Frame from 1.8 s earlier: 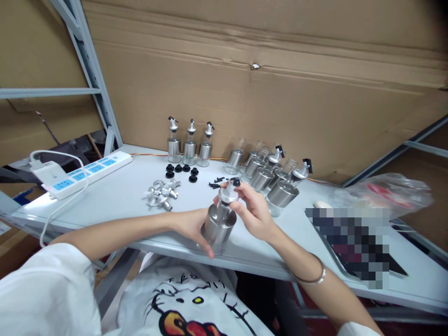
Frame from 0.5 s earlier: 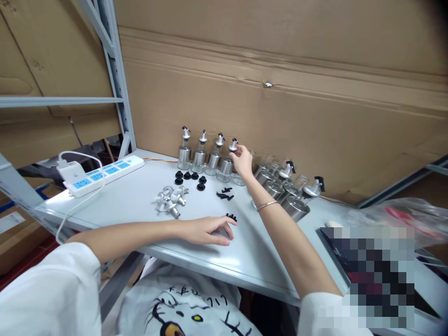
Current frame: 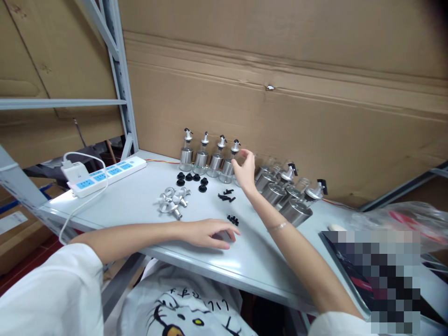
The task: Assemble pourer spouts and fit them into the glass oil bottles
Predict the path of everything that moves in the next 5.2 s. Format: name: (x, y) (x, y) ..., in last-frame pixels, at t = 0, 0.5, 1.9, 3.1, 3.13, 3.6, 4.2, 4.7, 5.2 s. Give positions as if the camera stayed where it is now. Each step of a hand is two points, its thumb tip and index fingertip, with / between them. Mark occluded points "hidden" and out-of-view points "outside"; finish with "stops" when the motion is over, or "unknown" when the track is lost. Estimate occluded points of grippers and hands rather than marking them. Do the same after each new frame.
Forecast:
silver pourer spout: hidden hidden (198, 190) (220, 250) (220, 250) (204, 272) (188, 297) (217, 224) (223, 215)
left hand: (230, 249)/(241, 239) (219, 239)/(226, 239) (206, 191)/(207, 192) (218, 224)/(220, 228) (218, 224)/(221, 228) (220, 221)/(223, 223) (221, 228)/(226, 228) (222, 241)/(218, 234) (223, 233)/(216, 217)
right hand: (234, 162)/(240, 152) (189, 269)/(177, 240) (192, 288)/(179, 270) (240, 227)/(235, 227) (239, 226)/(234, 226) (191, 314)/(179, 308) (194, 323)/(189, 319) (216, 236)/(223, 233) (224, 224)/(229, 224)

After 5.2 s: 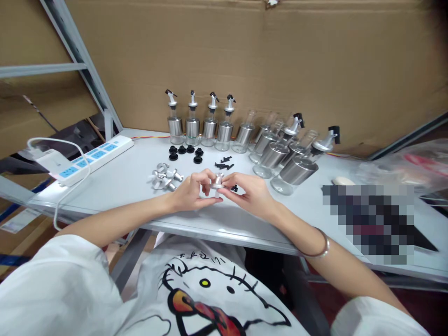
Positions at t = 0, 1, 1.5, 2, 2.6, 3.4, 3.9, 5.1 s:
silver pourer spout: (217, 183) (219, 182) (215, 189) (216, 185) (217, 187) (216, 187) (216, 187) (217, 193)
small black spout cap: hidden hidden hidden hidden hidden (228, 171) (221, 177) hidden
left hand: (220, 201)/(210, 186) (222, 201)/(225, 188) (222, 208)/(222, 193) (220, 201)/(223, 188) (219, 201)/(225, 189) (220, 199)/(223, 189) (221, 202)/(224, 191) (217, 204)/(220, 198)
right hand: (219, 192)/(224, 192) (223, 177)/(219, 180) (221, 181)/(214, 183) (234, 172)/(222, 176) (226, 184)/(228, 184) (226, 170)/(230, 169) (222, 181)/(222, 177) (219, 180)/(229, 191)

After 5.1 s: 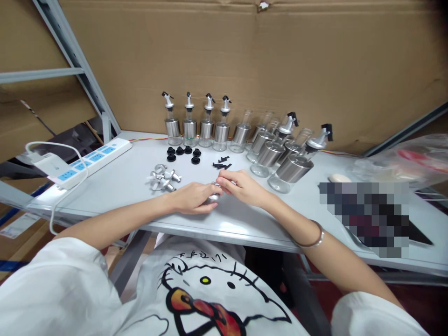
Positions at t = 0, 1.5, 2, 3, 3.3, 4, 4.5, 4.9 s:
silver pourer spout: (214, 192) (214, 189) (213, 194) (220, 171) (221, 169) (236, 158) (233, 167) (229, 172)
black ribbed stopper: (195, 161) (195, 161) (195, 161) (195, 161) (196, 160) (214, 167) (211, 176) (211, 176)
left hand: (215, 203)/(218, 197) (213, 200)/(221, 192) (214, 204)/(216, 198) (196, 147)/(193, 150) (199, 154)/(191, 156) (207, 164)/(205, 168) (200, 176)/(202, 180) (201, 176)/(201, 181)
right hand: (216, 179)/(226, 190) (218, 174)/(214, 176) (214, 180)/(224, 191) (225, 164)/(223, 174) (227, 164)/(221, 170) (245, 150)/(239, 153) (238, 158)/(238, 165) (235, 164)/(235, 169)

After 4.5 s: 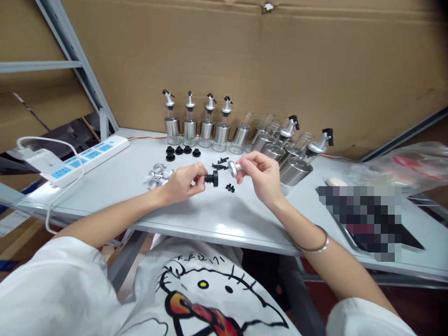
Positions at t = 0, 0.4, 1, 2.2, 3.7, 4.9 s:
silver pourer spout: (234, 169) (230, 173) (223, 175) (221, 171) (222, 182) (221, 177)
left hand: (200, 177)/(202, 181) (201, 177)/(201, 182) (200, 175)/(201, 180) (213, 178)/(213, 169) (218, 188)/(215, 182) (216, 180)/(210, 175)
right hand: (239, 160)/(239, 167) (237, 166)/(236, 171) (228, 172)/(228, 173) (225, 174)/(222, 172) (222, 180)/(229, 183) (221, 182)/(213, 174)

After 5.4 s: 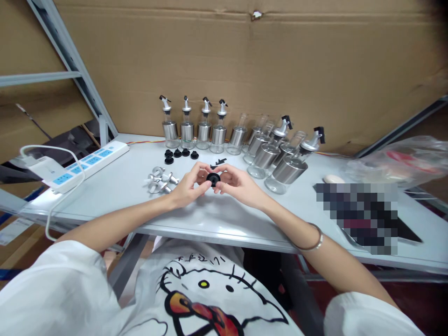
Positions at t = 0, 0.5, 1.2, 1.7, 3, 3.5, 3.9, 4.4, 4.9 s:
silver pourer spout: (216, 178) (214, 182) (214, 185) (214, 187) (214, 190) (214, 190) (214, 188) (216, 174) (214, 170)
black ribbed stopper: (214, 178) (212, 182) (213, 184) (213, 187) (213, 189) (213, 190) (214, 189) (216, 180) (213, 177)
left hand: (213, 183)/(210, 175) (213, 188)/(210, 176) (215, 192)/(214, 179) (212, 195)/(213, 182) (212, 193)/(214, 184) (210, 196)/(214, 186) (211, 195)/(214, 185) (212, 187)/(210, 175) (214, 184)/(213, 171)
right hand: (214, 185)/(213, 176) (215, 190)/(213, 178) (215, 192)/(212, 181) (218, 194)/(216, 185) (215, 194)/(215, 187) (217, 198)/(216, 189) (216, 198)/(217, 188) (216, 187)/(220, 177) (216, 183)/(218, 179)

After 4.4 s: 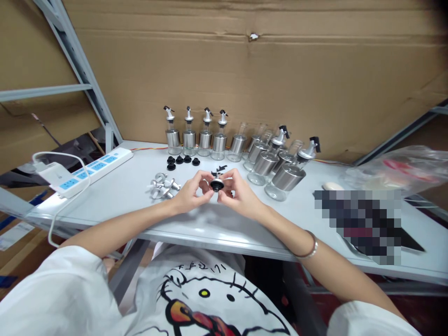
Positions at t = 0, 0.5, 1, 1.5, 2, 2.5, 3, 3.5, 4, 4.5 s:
silver pourer spout: (217, 180) (214, 177) (215, 177) (215, 183) (215, 186) stops
black ribbed stopper: (217, 186) (214, 183) (215, 186) (214, 189) (215, 193) stops
black pourer flip lever: hidden hidden (224, 174) (226, 175) (230, 182) (221, 170) (222, 171) (221, 172) (222, 172) (219, 174)
left hand: (213, 193)/(211, 181) (215, 190)/(214, 177) (215, 191)/(216, 181) (214, 194)/(221, 187) (214, 199)/(221, 191) (215, 198)/(223, 189) (215, 199)/(224, 192) (215, 197)/(223, 189) (217, 199)/(224, 190) (218, 201)/(224, 189)
right hand: (217, 193)/(221, 183) (217, 189)/(219, 185) (232, 180)/(223, 174) (233, 177)/(225, 173) (238, 181)/(233, 183) (228, 174)/(226, 177) (229, 174)/(228, 177) (230, 174)/(227, 176) (233, 179)/(226, 178) (230, 180)/(222, 180)

